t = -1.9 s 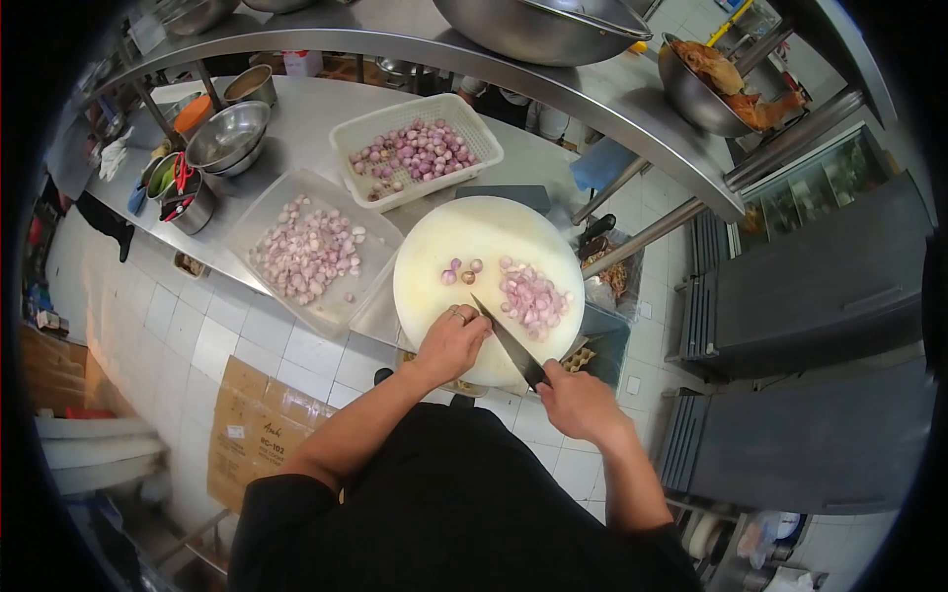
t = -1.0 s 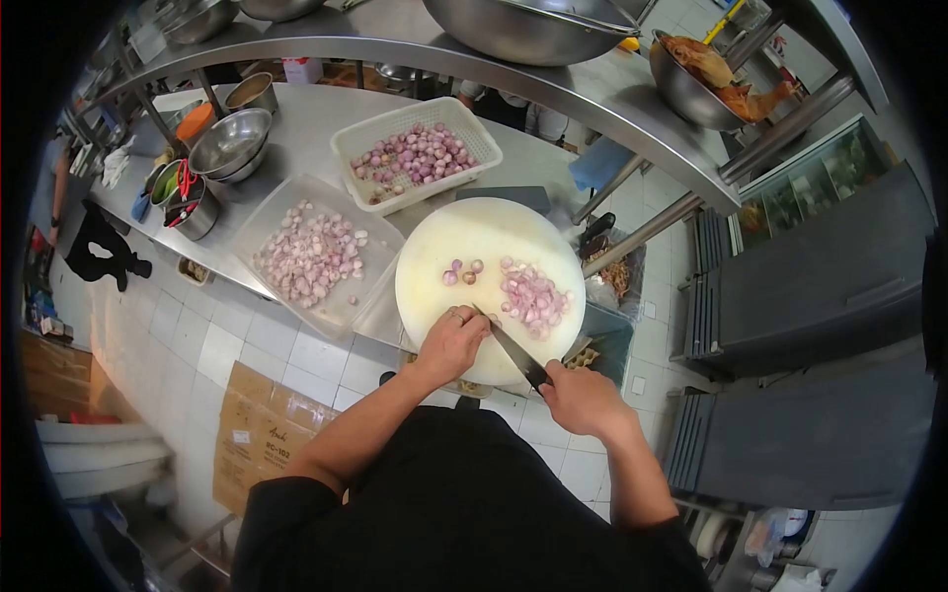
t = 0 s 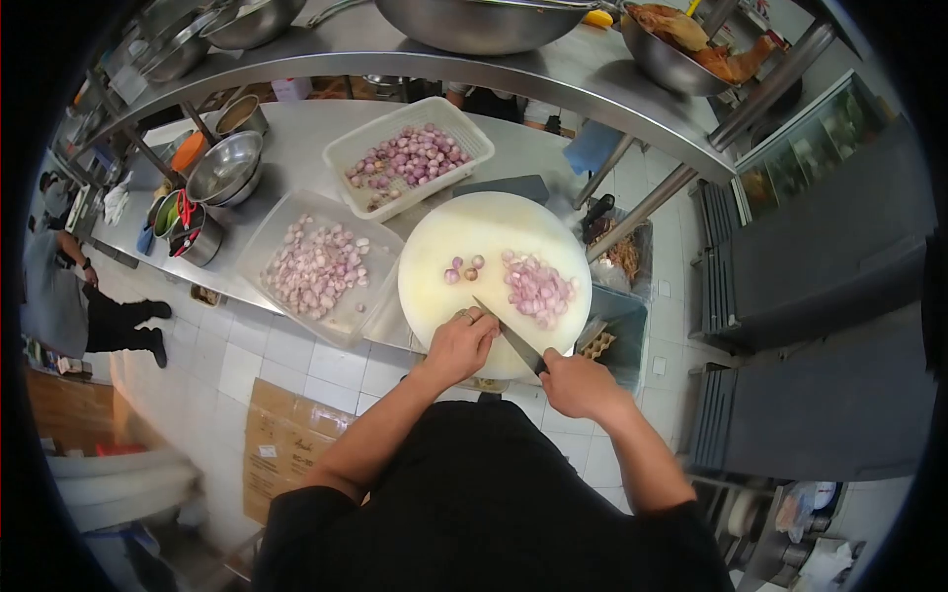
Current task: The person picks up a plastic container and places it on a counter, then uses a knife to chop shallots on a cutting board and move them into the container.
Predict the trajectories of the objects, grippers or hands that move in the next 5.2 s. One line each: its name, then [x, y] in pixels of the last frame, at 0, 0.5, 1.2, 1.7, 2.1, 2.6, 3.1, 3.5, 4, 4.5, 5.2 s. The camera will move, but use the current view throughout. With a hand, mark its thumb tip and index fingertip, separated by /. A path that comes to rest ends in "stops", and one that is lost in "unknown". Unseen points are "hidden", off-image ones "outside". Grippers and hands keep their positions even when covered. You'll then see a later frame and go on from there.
large kitchen knife: [514, 339] [513, 340] [510, 344] [512, 347] [524, 357] [515, 345] [499, 341] [497, 342] [489, 352] [491, 354] [501, 342]
peeled shallot: [493, 330] [492, 330] [491, 328] [490, 329] [489, 328] [488, 330] [465, 343] [467, 344] [464, 347] [464, 347] [475, 335]
left hand: [491, 332]/[493, 329] [488, 334]/[492, 329] [487, 334]/[491, 328] [485, 334]/[489, 329] [485, 334]/[489, 328] [487, 335]/[488, 327] [463, 349]/[466, 342] [463, 350]/[466, 341] [460, 353]/[462, 343] [460, 353]/[464, 342] [470, 340]/[474, 335]
right hand: [546, 375]/[557, 367] [547, 377]/[557, 372] [541, 380]/[553, 375] [543, 379]/[554, 375] [558, 390]/[570, 385] [547, 372]/[558, 374] [537, 385]/[548, 377] [535, 380]/[545, 374] [529, 387]/[537, 380] [530, 383]/[537, 376] [541, 378]/[550, 370]

